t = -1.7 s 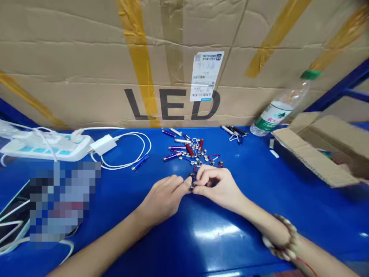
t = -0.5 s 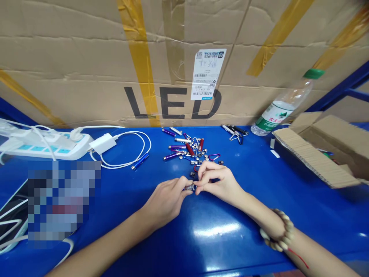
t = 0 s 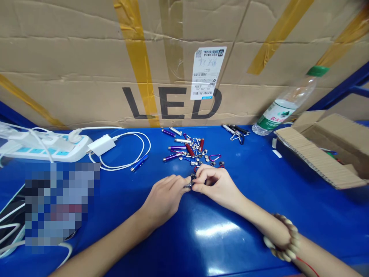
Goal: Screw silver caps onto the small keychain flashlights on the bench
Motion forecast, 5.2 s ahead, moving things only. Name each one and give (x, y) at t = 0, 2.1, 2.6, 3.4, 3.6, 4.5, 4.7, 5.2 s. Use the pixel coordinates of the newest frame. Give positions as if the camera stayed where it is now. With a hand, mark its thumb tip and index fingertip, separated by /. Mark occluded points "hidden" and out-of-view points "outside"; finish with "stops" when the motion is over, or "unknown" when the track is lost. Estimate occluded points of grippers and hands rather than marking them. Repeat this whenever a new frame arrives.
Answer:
small blue keychain flashlight: (189, 185) (196, 195) (192, 192) (187, 181) (187, 182) (190, 186) (187, 184) (190, 188)
small silver cap: hidden hidden hidden (196, 169) (193, 178) (195, 185) (190, 183) (194, 189)
left hand: (188, 186)/(190, 186) (197, 198)/(195, 191) (195, 198)/(193, 189) (188, 184)/(188, 183) (187, 184)/(187, 184) (191, 188)/(195, 184) (187, 184)/(192, 182) (188, 188)/(194, 189)

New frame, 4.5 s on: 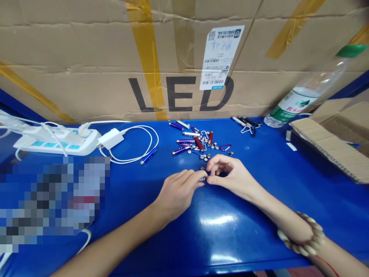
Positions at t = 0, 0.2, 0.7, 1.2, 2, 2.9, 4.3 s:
small silver cap: (208, 178) (203, 176) (207, 182) (208, 187) (204, 177) (205, 180) (202, 177)
left hand: (204, 181)/(206, 177) (199, 177)/(204, 175) (200, 180)/(206, 182) (203, 186)/(202, 188) (201, 178)/(207, 173) (199, 180)/(204, 182) (199, 178)/(206, 175)
right hand: (204, 180)/(208, 171) (205, 181)/(204, 176) (209, 187)/(208, 187) (206, 189)/(211, 191) (204, 178)/(211, 182) (212, 180)/(207, 183) (201, 180)/(210, 184)

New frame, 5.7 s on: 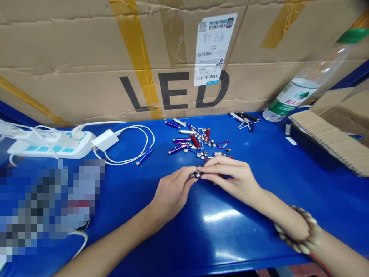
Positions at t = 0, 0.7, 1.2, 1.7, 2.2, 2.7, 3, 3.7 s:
small blue keychain flashlight: (194, 175) (193, 174) (195, 176) (193, 176) (197, 180) (198, 182) (200, 183) (197, 181)
small silver cap: (198, 175) (198, 173) (199, 173) (196, 174) (200, 179) (202, 179) (203, 181) (200, 178)
left hand: (194, 177)/(198, 173) (196, 176)/(199, 169) (198, 180)/(203, 165) (195, 178)/(199, 172) (197, 181)/(201, 180) (197, 183)/(202, 182) (198, 184)/(203, 181) (198, 183)/(201, 177)
right hand: (205, 177)/(198, 172) (203, 175)/(199, 172) (204, 176)/(200, 175) (198, 175)/(197, 174) (206, 178)/(205, 185) (206, 179)/(206, 187) (202, 181)/(207, 188) (199, 178)/(210, 184)

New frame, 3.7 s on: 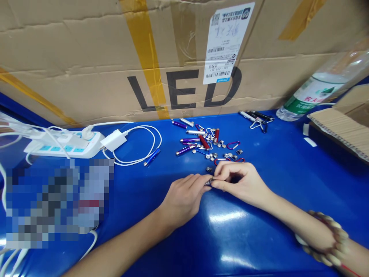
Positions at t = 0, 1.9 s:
right hand: (210, 182)/(222, 188) (220, 187)/(214, 185)

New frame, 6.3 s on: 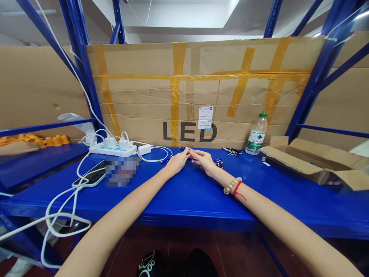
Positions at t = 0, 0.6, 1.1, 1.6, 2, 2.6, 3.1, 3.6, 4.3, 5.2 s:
right hand: (190, 152)/(189, 151) (191, 154)/(190, 151) (192, 152)/(191, 151) (192, 155)/(191, 155) (193, 156)/(192, 157) (193, 159)/(194, 159) (193, 158)/(194, 159) stops

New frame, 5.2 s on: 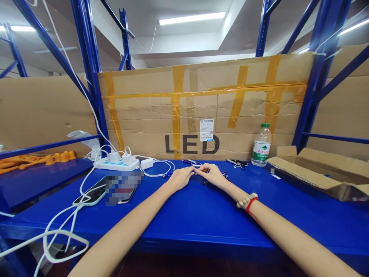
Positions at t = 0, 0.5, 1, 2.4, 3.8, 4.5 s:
right hand: (196, 170)/(197, 174) (196, 170)/(197, 174) (195, 170)/(197, 173) (197, 174)/(200, 176) (205, 167)/(209, 171) (199, 171)/(202, 174)

